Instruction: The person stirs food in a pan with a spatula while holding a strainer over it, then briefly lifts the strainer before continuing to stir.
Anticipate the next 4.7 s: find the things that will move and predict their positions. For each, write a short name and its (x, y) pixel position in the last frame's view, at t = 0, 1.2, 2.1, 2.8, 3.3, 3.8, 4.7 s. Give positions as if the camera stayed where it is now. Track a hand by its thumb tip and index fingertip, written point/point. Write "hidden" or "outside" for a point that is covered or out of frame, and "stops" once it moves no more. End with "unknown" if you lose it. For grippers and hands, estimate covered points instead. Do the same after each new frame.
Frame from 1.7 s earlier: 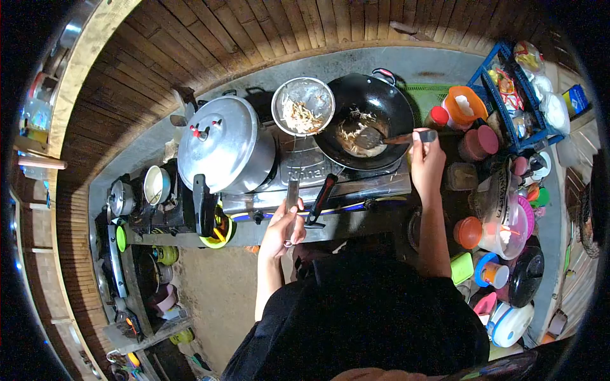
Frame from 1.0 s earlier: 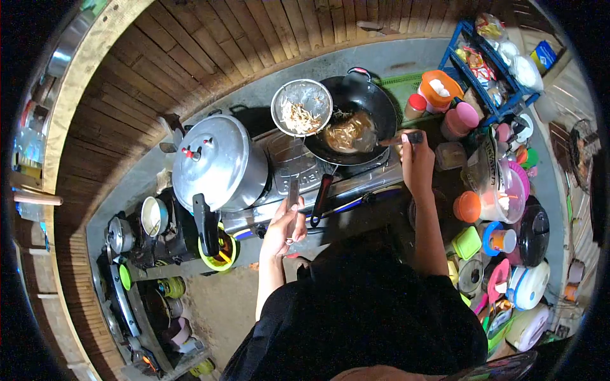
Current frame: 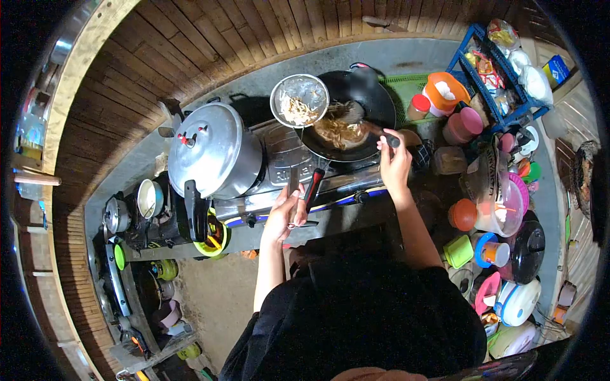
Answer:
metal mesh strainer: (299, 105) (304, 108) (309, 101) (313, 100) (318, 102) (295, 105) (286, 102)
wooden-handled metal spatula: (370, 127) (353, 151) (371, 136) (379, 135) (368, 140) (360, 119) (365, 147)
left hand: (296, 187)/(304, 186) (289, 191)/(297, 191) (284, 183)/(293, 183) (303, 180)/(309, 178) (306, 180)/(313, 180) (283, 179)/(291, 179) (268, 173)/(276, 176)
right hand: (384, 138)/(386, 129) (373, 165)/(376, 160) (383, 146)/(389, 141) (400, 142)/(403, 137) (389, 150)/(393, 144) (369, 136)/(373, 125) (389, 151)/(392, 146)

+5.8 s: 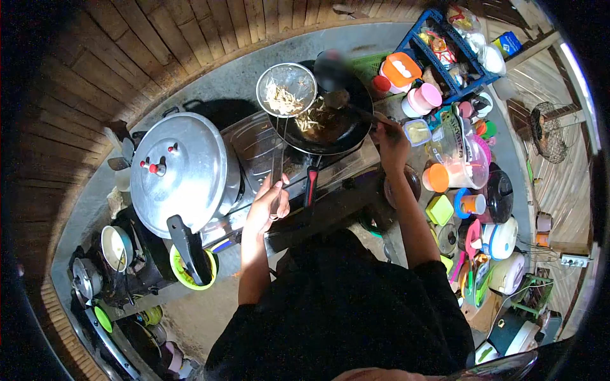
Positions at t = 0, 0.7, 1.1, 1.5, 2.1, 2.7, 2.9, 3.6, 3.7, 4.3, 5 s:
metal mesh strainer: (286, 95) (286, 94) (303, 96) (314, 90) (320, 104) (321, 105) (322, 108) (313, 126) (313, 129) (292, 121) (293, 101)
wooden-handled metal spatula: (360, 111) (370, 126) (372, 125) (390, 111) (372, 123) (379, 120) (376, 122) (370, 141) (370, 140) (365, 130) (361, 127)
left hand: (278, 179)/(286, 179) (281, 181)/(291, 179) (295, 177)/(303, 175) (314, 171)/(320, 171) (332, 171)/(340, 167) (328, 175)/(335, 172) (327, 176)/(336, 172) (318, 194)/(328, 189) (318, 196)/(327, 190) (297, 192)/(307, 187) (301, 180)/(309, 173)
right hand: (378, 126)/(381, 120) (391, 135)/(392, 129) (383, 142)/(387, 133) (412, 143)/(416, 135) (392, 135)/(393, 129) (408, 124)/(406, 121) (408, 128)/(406, 124) (399, 150)/(398, 147) (398, 153)/(398, 148) (382, 134)/(383, 131) (383, 139)/(385, 134)

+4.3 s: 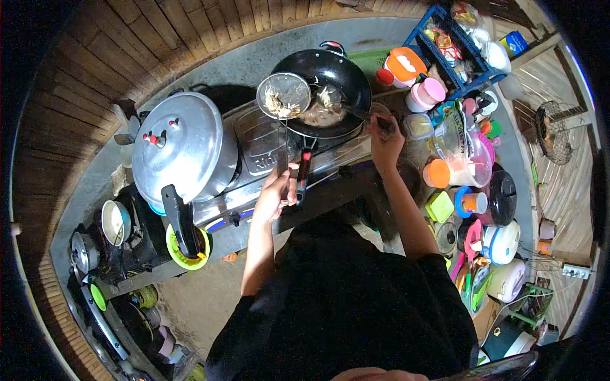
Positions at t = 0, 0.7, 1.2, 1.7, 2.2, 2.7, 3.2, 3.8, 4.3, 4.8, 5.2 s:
metal mesh strainer: (284, 99) (285, 81) (293, 80) (296, 75) (296, 79) (290, 77) (287, 78) (293, 78) (288, 81) (295, 84) (298, 81)
wooden-handled metal spatula: (356, 111) (354, 109) (365, 103) (361, 95) (356, 81) (350, 79) (361, 81) (350, 79) (377, 92) (376, 90) (381, 106)
left hand: (285, 167)/(296, 163) (289, 154)/(298, 149) (296, 152)/(304, 148) (297, 151)/(306, 147) (306, 156)/(312, 152) (304, 155)/(311, 151) (299, 161)/(308, 154) (304, 162)/(310, 156) (300, 166)/(307, 161) (304, 170)/(310, 164) (306, 164)/(312, 160)
right hand: (374, 116)/(375, 113) (376, 122)/(378, 117) (383, 109)/(384, 108) (377, 92)/(379, 95) (368, 77)/(372, 80) (358, 76)/(363, 78) (371, 78)/(377, 80) (360, 72)/(366, 75) (392, 79)/(397, 82) (388, 98)/(390, 90) (400, 105)/(400, 101)

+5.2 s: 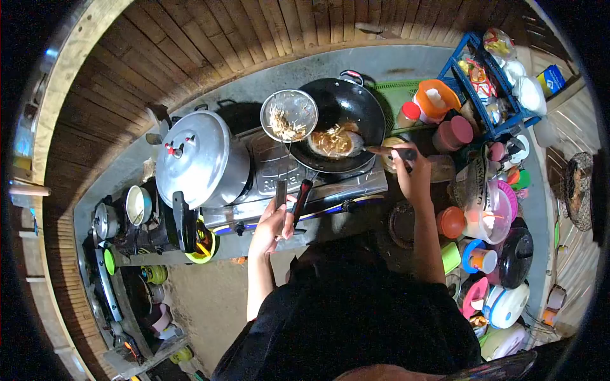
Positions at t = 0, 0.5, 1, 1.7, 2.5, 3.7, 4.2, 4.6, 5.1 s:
metal mesh strainer: (289, 120) (291, 127) (299, 121) (295, 120) (279, 121) (275, 116) (274, 114) (270, 115) (279, 115)
wooden-handled metal spatula: (376, 150) (372, 138) (369, 141) (383, 138) (362, 147) (361, 143) (367, 150) (369, 158) (386, 157)
left hand: (284, 201)/(294, 197) (288, 207)/(296, 202) (290, 203)/(300, 197) (289, 201)/(298, 196) (275, 203)/(286, 199) (261, 194)/(272, 191) (260, 192)/(272, 188) (259, 190)/(270, 188) (266, 189)/(277, 187)
right hand: (395, 151)/(397, 146) (394, 146)/(398, 140) (395, 154)/(396, 146) (406, 152)/(407, 144) (390, 148)/(390, 144) (362, 145)/(367, 145) (366, 150)/(371, 151) (370, 165)/(374, 161) (381, 177)/(389, 172)

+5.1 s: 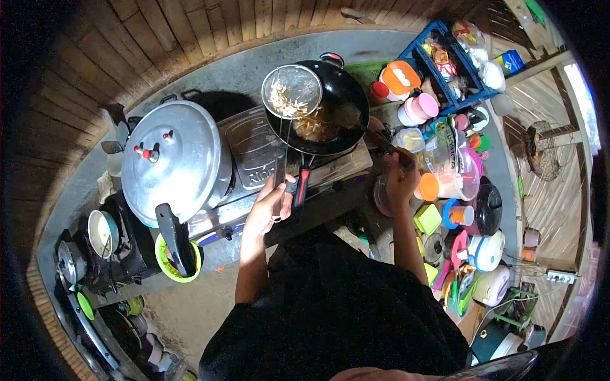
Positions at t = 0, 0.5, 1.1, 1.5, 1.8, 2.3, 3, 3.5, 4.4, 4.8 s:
metal mesh strainer: (291, 96) (292, 98) (300, 102) (307, 104) (318, 112) (326, 117) (372, 172) (388, 179) (338, 108) (335, 104)
wooden-handled metal spatula: (374, 134) (353, 124) (330, 133) (331, 138) (327, 128) stops
left hand: (283, 180)/(293, 176) (281, 181)/(291, 178) (283, 185)/(293, 182) (288, 186)/(296, 182) (296, 192)/(303, 188) (300, 200)/(307, 197) (345, 243)/(348, 242) (360, 245)/(361, 243) (323, 173)/(328, 174) (316, 171)/(323, 173)
right hand: (392, 153)/(398, 148) (377, 146)/(383, 140) (362, 158)/(366, 152) (364, 177)/(372, 168) (375, 197)/(379, 191) (381, 203)/(382, 196) (414, 245)/(415, 236) (416, 264)/(414, 256) (380, 220)/(377, 213) (369, 206)/(365, 200)

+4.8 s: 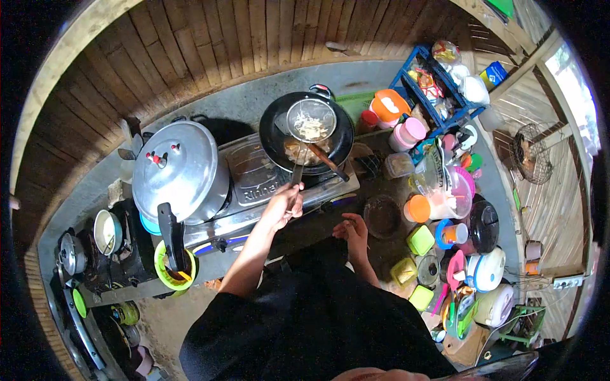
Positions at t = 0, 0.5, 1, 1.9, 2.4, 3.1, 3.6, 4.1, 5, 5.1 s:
metal mesh strainer: (311, 124) (298, 129) (283, 126) (274, 126) (265, 118) (266, 119) (267, 119) (270, 114) (278, 111) (279, 108)
wooden-handled metal spatula: (318, 152) (318, 152) (315, 155) (356, 145) (336, 161) (354, 148) (347, 161) (325, 156) (336, 150) (341, 154)
left hand: (295, 182)/(301, 184) (296, 187)/(302, 189) (270, 189)/(276, 190) (261, 190)/(268, 192) (258, 185)/(264, 186) (258, 186)/(264, 188) (259, 185)/(265, 187) (261, 181)/(266, 182) (269, 181)/(275, 183) (270, 178)/(275, 180)
right hand: (347, 217)/(344, 213) (349, 212)/(346, 207) (333, 170)/(343, 170) (363, 149)/(368, 142) (351, 164)/(351, 159) (351, 151)/(350, 138) (362, 153)/(363, 150) (335, 164)/(335, 151) (354, 148)/(357, 144) (359, 146)/(362, 143)

